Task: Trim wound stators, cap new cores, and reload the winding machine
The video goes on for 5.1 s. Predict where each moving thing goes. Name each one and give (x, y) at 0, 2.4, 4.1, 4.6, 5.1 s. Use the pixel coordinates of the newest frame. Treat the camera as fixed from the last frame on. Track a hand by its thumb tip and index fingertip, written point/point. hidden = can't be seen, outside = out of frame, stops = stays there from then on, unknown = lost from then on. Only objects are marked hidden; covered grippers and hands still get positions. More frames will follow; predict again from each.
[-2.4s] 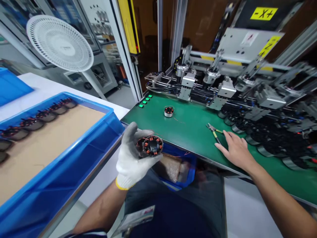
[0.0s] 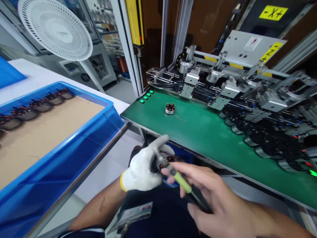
copper-wound stator: (170, 109) (170, 109) (155, 146) (148, 143) (147, 142)
green and black wire cutters: (179, 178) (208, 129) (213, 129) (210, 129) (210, 165)
left hand: (163, 174)/(168, 136) (27, 110)/outside (160, 153)/(139, 122) (156, 151)/(128, 120) (155, 147)/(127, 117)
right hand: (191, 207)/(166, 171) (207, 136)/(209, 131) (216, 169)/(215, 173) (209, 136)/(214, 127) (210, 183)/(201, 162)

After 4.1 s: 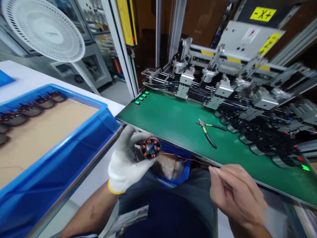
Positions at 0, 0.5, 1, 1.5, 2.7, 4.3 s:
copper-wound stator: (149, 148) (143, 145) (140, 145) (145, 148) (162, 162) (156, 162)
green and black wire cutters: (207, 129) (205, 128) (205, 165) (186, 180) (176, 153) (161, 186)
left hand: (155, 155)/(131, 125) (150, 154)/(119, 124) (150, 150)/(118, 121) (156, 156)/(129, 124) (155, 173)/(162, 135) (157, 171)/(153, 135)
right hand: (210, 168)/(209, 173) (205, 135)/(209, 126) (205, 183)/(196, 162) (184, 212)/(180, 176) (178, 170)/(163, 143) (179, 223)/(168, 211)

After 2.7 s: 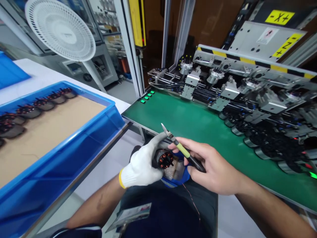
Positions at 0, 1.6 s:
copper-wound stator: (165, 159) (157, 159)
green and black wire cutters: (181, 149) (167, 177)
left hand: (158, 169)/(166, 133) (160, 167)/(158, 133)
right hand: (182, 167)/(168, 140) (182, 215)/(171, 204)

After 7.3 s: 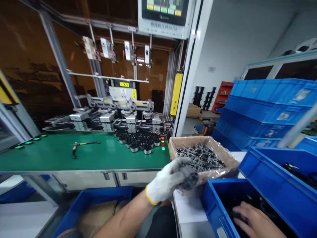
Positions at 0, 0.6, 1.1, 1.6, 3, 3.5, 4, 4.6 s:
silver stator core: (188, 177) (171, 185) (181, 198) (178, 199) outside outside (169, 205) (175, 204)
black plastic end cap: hidden (232, 181) (188, 201) (185, 203) outside outside (163, 206) (170, 201)
black plastic end cap: hidden hidden hidden hidden hidden hidden (233, 171) (180, 206)
left hand: (188, 172)/(190, 162) (162, 176)/(173, 171) (191, 222)/(183, 177) (188, 219)/(182, 181) outside outside/(216, 237) (174, 229)/(174, 195) (186, 232)/(181, 187)
right hand: (237, 215)/(230, 210) (230, 189)/(233, 189) (197, 220)/(188, 210) (194, 213)/(185, 194) unknown

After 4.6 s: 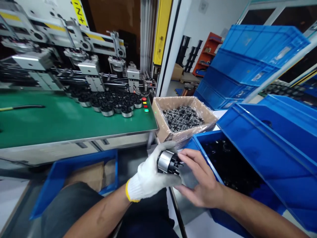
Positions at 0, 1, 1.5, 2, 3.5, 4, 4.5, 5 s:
silver stator core: (165, 162) (163, 166) (171, 152) (179, 152) (172, 170) (70, 121) (72, 100) (65, 94)
black plastic end cap: (159, 160) (156, 164) (170, 158) (184, 152) (170, 176) hidden hidden hidden
black plastic end cap: (174, 165) (172, 169) (175, 160) (173, 152) (173, 164) (69, 117) (71, 95) (64, 89)
left hand: (178, 181)/(170, 146) (171, 184)/(171, 152) (173, 155)/(174, 140) (181, 162)/(174, 147) (182, 188)/(179, 160) (82, 122)/(72, 121) (85, 102)/(74, 90) (189, 126)/(188, 122)
right hand: (181, 174)/(177, 156) (180, 175)/(173, 161) (176, 181)/(179, 160) (190, 169)/(189, 155) (181, 174)/(181, 165) (172, 179)/(166, 169) (202, 152)/(198, 145) (207, 157)/(200, 147)

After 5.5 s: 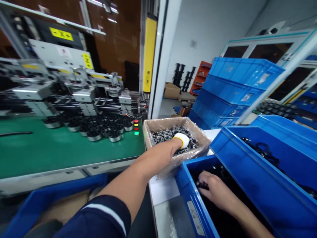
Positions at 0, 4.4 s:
right hand: (200, 187)/(201, 188) (221, 155)/(212, 145)

